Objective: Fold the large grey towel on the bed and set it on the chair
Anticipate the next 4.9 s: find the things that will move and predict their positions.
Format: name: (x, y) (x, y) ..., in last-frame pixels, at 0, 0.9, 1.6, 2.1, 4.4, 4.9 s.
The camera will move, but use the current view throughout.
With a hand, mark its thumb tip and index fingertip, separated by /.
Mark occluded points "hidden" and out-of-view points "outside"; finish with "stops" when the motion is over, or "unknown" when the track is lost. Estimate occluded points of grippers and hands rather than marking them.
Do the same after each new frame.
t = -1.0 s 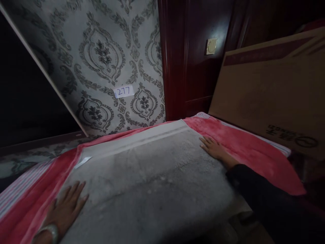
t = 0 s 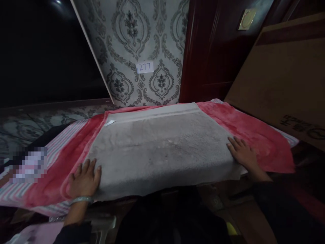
left hand: (97, 167)/(94, 159) (100, 167)/(95, 161) (163, 167)/(160, 153) (101, 161)/(98, 154) (108, 139)/(104, 135) (118, 132)/(117, 127)

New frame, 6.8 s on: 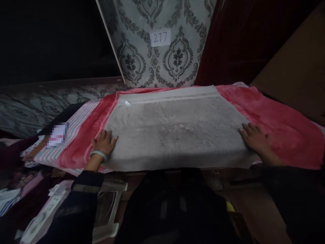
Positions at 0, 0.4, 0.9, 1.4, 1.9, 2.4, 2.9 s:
large grey towel: (175, 127) (175, 127) (175, 127) (175, 127) (170, 121) (172, 123) (172, 123)
left hand: (119, 137)/(116, 131) (173, 148)/(171, 135) (137, 148)/(134, 136) unknown
right hand: (238, 128)/(238, 125) (178, 143)/(175, 134) (229, 138)/(226, 131) (256, 130)/(259, 128) (259, 127)/(258, 133) (256, 124)/(256, 129) (250, 122)/(251, 122)

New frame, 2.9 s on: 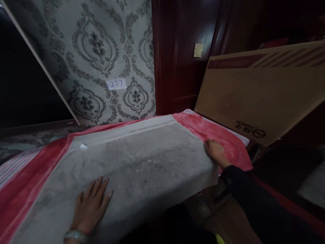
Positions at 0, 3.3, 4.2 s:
large grey towel: (140, 165) (133, 172) (133, 172)
left hand: (107, 193)/(106, 181) (83, 168)/(81, 162) (85, 167)/(77, 164)

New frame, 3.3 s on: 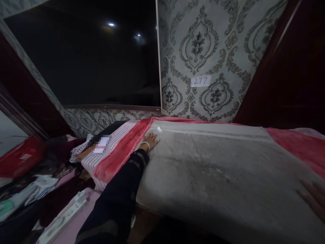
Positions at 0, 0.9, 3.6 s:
large grey towel: (213, 169) (213, 169) (227, 172)
left hand: (158, 140)/(156, 135) (160, 140)/(155, 135) (144, 152)/(144, 147)

